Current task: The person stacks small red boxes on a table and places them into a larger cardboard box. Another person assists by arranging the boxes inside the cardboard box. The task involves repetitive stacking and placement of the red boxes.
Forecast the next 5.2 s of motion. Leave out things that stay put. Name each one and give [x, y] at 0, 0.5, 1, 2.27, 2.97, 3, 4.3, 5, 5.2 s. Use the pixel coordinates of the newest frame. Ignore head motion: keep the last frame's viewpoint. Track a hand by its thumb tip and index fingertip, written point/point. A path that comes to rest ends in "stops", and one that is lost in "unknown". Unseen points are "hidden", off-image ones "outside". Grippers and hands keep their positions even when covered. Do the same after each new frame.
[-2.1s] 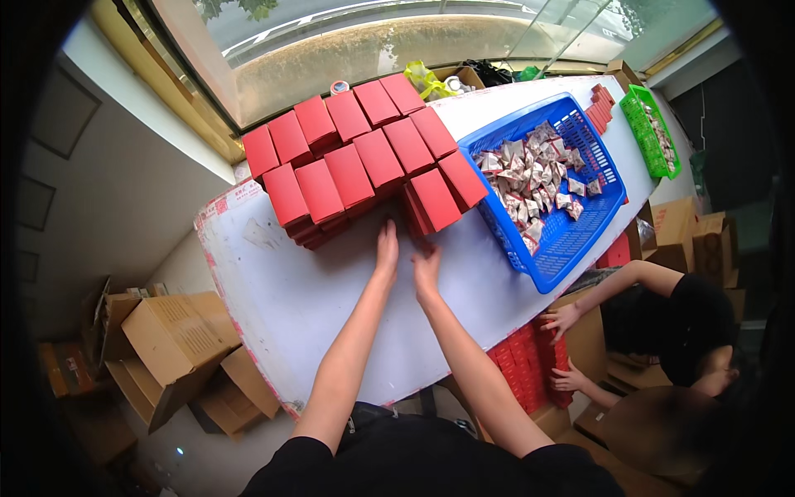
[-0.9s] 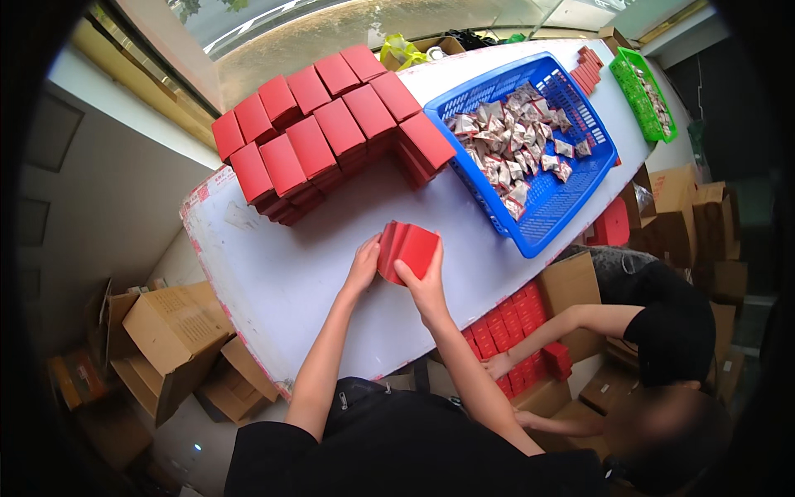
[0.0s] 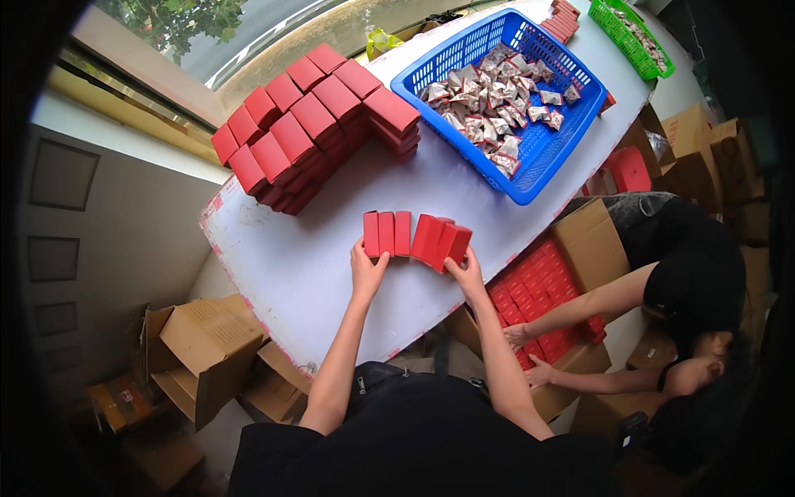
stack of small red boxes: [415, 237] [413, 232] [414, 249] [504, 324] [411, 272] [410, 270] [433, 275] stops
left hand: [384, 251]/[366, 238] [383, 242]/[372, 228] [374, 252]/[365, 249] [493, 303]/[478, 276] [378, 265]/[358, 251] [379, 266]/[358, 251] [351, 293]/[344, 264] [376, 345]/[387, 314] [388, 357]/[399, 327]
right hand: [446, 258]/[454, 239] [444, 237]/[457, 220] [437, 254]/[459, 242] [517, 334]/[529, 327] [427, 278]/[453, 257] [428, 278]/[453, 257] [386, 328]/[383, 299] [478, 298]/[480, 290] [471, 299]/[480, 290]

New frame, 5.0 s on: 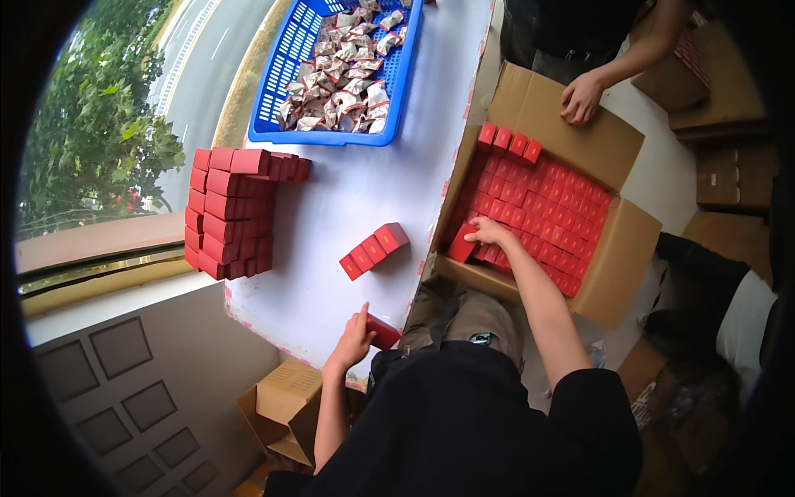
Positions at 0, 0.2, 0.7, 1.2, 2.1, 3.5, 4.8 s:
left hand: [373, 334]/[366, 304] [387, 340]/[381, 309] [419, 336]/[419, 302] [425, 332]/[425, 299] [437, 316]/[441, 285] [475, 269]/[466, 237] [424, 276]/[427, 239]
right hand: [463, 238]/[466, 228] [455, 242]/[462, 229] [445, 264]/[455, 243] [446, 256]/[454, 244] [460, 259]/[463, 259] [465, 257]/[461, 259] [506, 246]/[512, 225]

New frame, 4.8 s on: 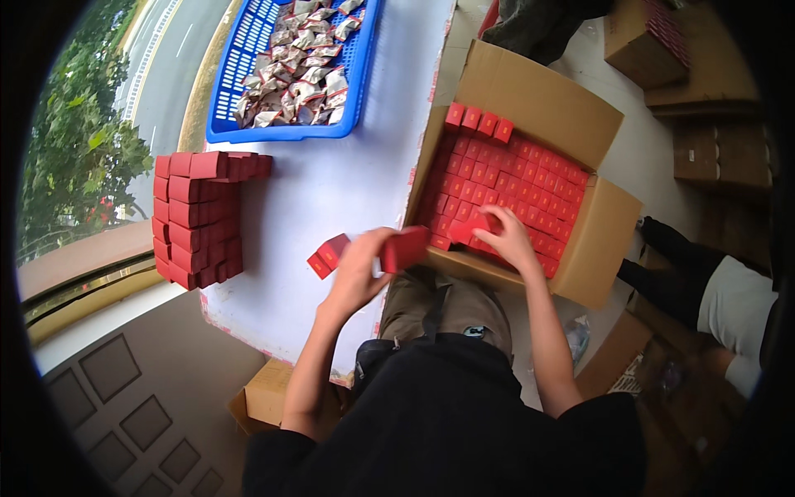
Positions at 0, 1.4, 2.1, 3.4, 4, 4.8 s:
stack of small red boxes: [330, 255] [330, 255] [330, 255] [497, 263] [514, 258] [500, 266]
left hand: [393, 271]/[393, 233] [466, 262]/[475, 232] [472, 286]/[466, 255] [458, 273]/[469, 246] [498, 259]/[503, 251] [492, 298]/[499, 270]
right hand: [479, 232]/[484, 210] [478, 260]/[490, 254] [480, 258]/[485, 263] [534, 261]/[536, 259] [516, 259]/[529, 256] [502, 270]/[508, 267]

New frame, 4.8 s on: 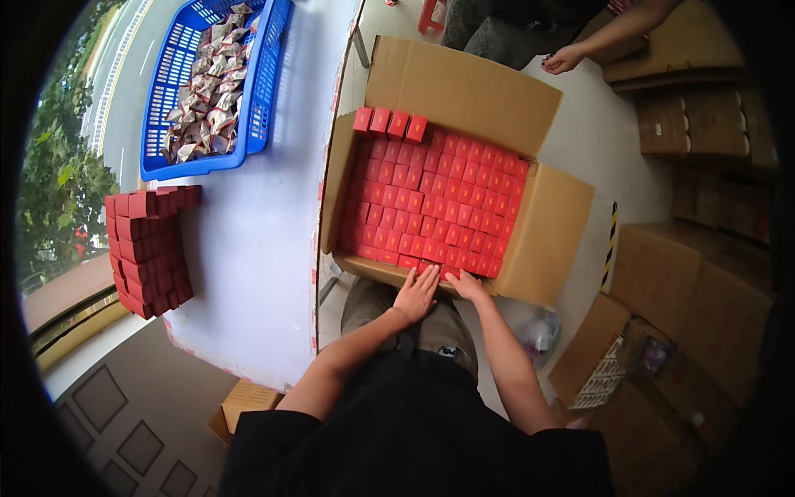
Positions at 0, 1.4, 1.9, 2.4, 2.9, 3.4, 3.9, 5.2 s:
stack of small red boxes: [164, 201] [164, 201] [164, 201] [164, 201] [164, 201] [164, 201] [164, 201] [198, 213]
large open cardboard box: [435, 201] [435, 201] [451, 196] [472, 184] [472, 184] [476, 180] [458, 183] [458, 183]
left hand: [434, 303]/[438, 275] [365, 240]/[338, 226] [392, 241]/[362, 223] [413, 230]/[383, 208] [372, 208]/[365, 205] [374, 240]/[371, 228] [242, 347]/[240, 337] [202, 224]/[216, 210]
right hand: [444, 273]/[454, 267] [412, 131]/[432, 120] [435, 126]/[451, 115] [462, 122]/[482, 114] [479, 258]/[492, 234] [481, 258]/[496, 240] [231, 208]/[228, 202] [215, 205]/[221, 206]

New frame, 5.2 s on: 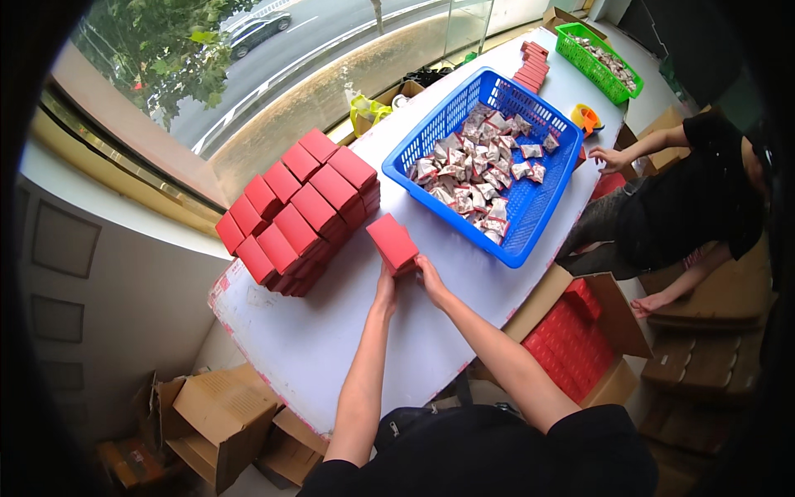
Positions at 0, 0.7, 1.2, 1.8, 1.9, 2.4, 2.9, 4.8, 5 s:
stack of small red boxes: [393, 245] [404, 273] [444, 287] [457, 295] [458, 297] [458, 315] [454, 310] [609, 329] [606, 325]
left hand: [389, 257]/[400, 253] [393, 281]/[401, 278] [410, 281]/[403, 272] [433, 300]/[410, 282] [434, 300]/[413, 284] [438, 330]/[423, 313] [426, 311]/[422, 314] [500, 339]/[496, 336] [437, 353]/[433, 347]
right hand: [419, 255]/[407, 255] [401, 296]/[420, 258] [458, 302]/[463, 273] [488, 303]/[496, 293] [488, 304]/[493, 296] [468, 321]/[493, 308] [457, 314]/[486, 304] [602, 343]/[604, 343] [572, 357]/[573, 355]

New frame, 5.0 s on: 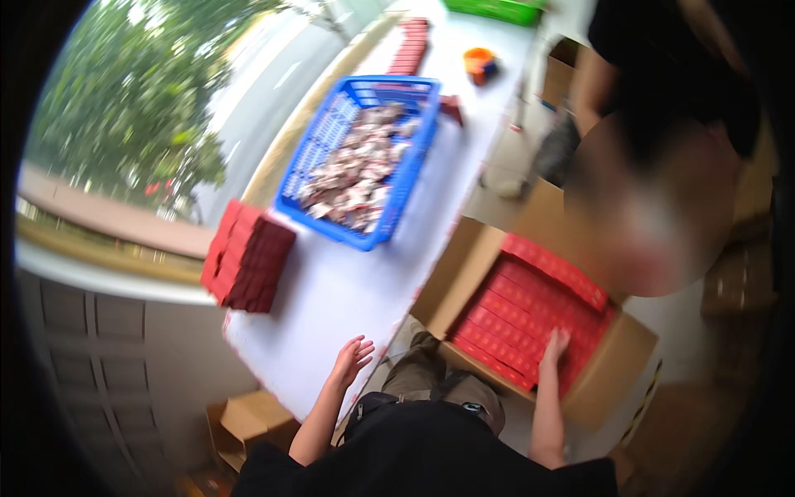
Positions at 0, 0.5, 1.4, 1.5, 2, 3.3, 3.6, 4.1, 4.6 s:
stack of small red boxes: [229, 297] [229, 297] [227, 294] [227, 294] [259, 327] [349, 318] [346, 316] [440, 305] [538, 289]
left hand: [358, 342]/[363, 337] [269, 350]/[275, 345] [253, 302]/[259, 294] [253, 302]/[259, 294] [283, 329]/[289, 323] [333, 328]/[325, 321] [342, 326]/[320, 318] [428, 314]/[408, 287] [517, 283]/[506, 266]
right hand: [551, 325]/[556, 322] [321, 310]/[321, 303] [234, 307]/[222, 294] [235, 308]/[223, 295] [262, 341]/[247, 327] [365, 307]/[392, 297] [362, 317]/[389, 283] [457, 315]/[490, 303] [547, 304]/[566, 306]

